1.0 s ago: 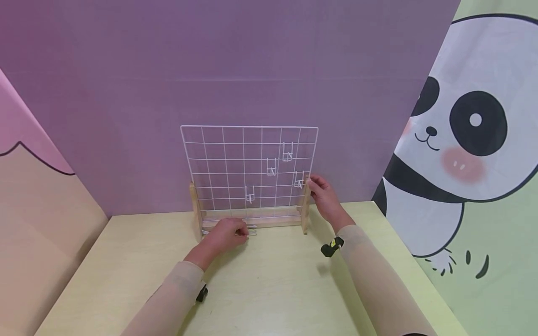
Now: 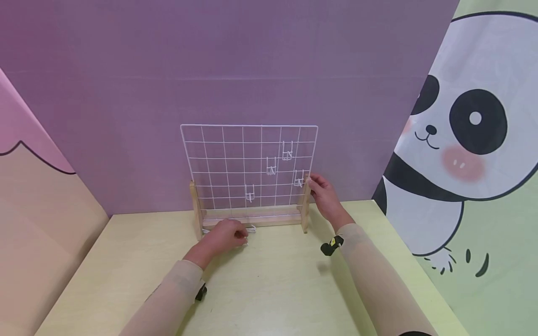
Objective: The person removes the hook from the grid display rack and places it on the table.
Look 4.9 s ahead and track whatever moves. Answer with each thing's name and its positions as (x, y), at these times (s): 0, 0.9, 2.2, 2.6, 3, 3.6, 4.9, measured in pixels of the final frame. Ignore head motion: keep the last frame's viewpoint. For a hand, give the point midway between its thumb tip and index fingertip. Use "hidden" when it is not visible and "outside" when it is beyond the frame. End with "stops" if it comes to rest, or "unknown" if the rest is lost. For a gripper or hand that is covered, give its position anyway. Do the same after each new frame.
white wire hook: (250, 195) (250, 195) (250, 194) (252, 190) (252, 191) (256, 198) (261, 206)
left hand: (240, 238) (243, 206) (246, 198) (246, 194) (246, 195) (248, 202) (254, 208)

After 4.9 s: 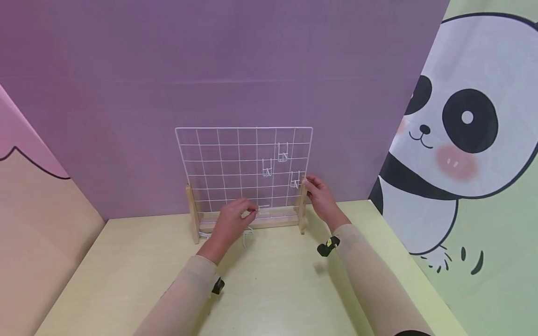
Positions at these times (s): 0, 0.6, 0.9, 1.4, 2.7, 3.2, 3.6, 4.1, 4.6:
white wire hook: (258, 207) (258, 215) (257, 219) (260, 223) (263, 231) stops
left hand: (250, 210) (253, 215) (253, 218) (254, 224) (253, 232) (255, 235) (256, 238) (254, 237) (255, 230)

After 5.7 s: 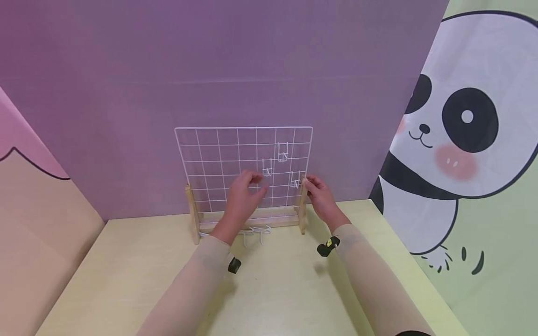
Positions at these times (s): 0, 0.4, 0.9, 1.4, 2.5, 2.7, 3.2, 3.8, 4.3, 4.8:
white wire hook: (267, 170) (267, 170) (268, 168) (266, 165) (265, 168) (265, 171) (268, 180) (271, 187) (273, 192) (274, 199)
left hand: (258, 182) (263, 176) (265, 176) (262, 172) (259, 171) (258, 173) (259, 182) (263, 189) (265, 194) (267, 200)

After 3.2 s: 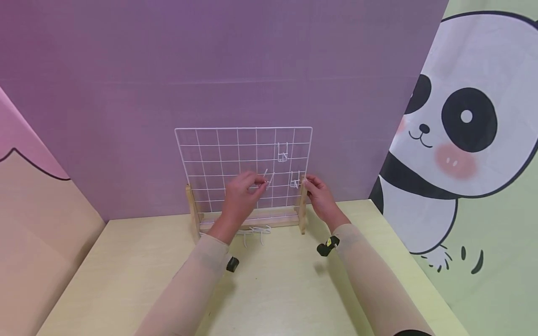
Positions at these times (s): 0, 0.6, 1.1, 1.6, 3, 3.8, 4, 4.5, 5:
white wire hook: (268, 180) (271, 187) (273, 193) (274, 199) (279, 217) (281, 223) (281, 226) stops
left hand: (259, 183) (263, 190) (265, 194) (267, 200) (272, 217) (273, 223) (273, 224) (271, 228) (272, 232)

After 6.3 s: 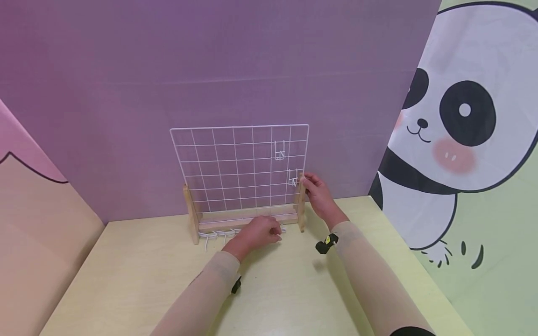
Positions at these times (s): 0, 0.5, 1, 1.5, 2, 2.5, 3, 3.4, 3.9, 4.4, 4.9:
white wire hook: (280, 153) (280, 153) (280, 153) (280, 153) (280, 153) (279, 152) (278, 147) (277, 146) (276, 154) (278, 164) (276, 173)
left hand: (273, 236) (272, 218) (267, 184) (275, 162) (279, 157) (277, 157) (273, 149) (271, 148) (268, 155) (269, 166) (269, 175)

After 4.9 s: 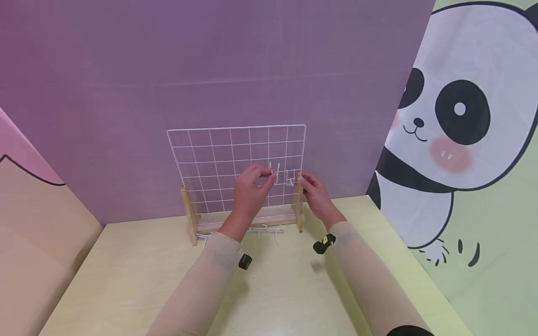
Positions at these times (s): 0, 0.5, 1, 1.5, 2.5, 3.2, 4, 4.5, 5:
white wire hook: (274, 174) (274, 180) (274, 188) (277, 196) (283, 215) (288, 224) (291, 229) stops
left hand: (267, 175) (266, 181) (267, 189) (270, 198) (280, 215) (282, 225) (283, 230) stops

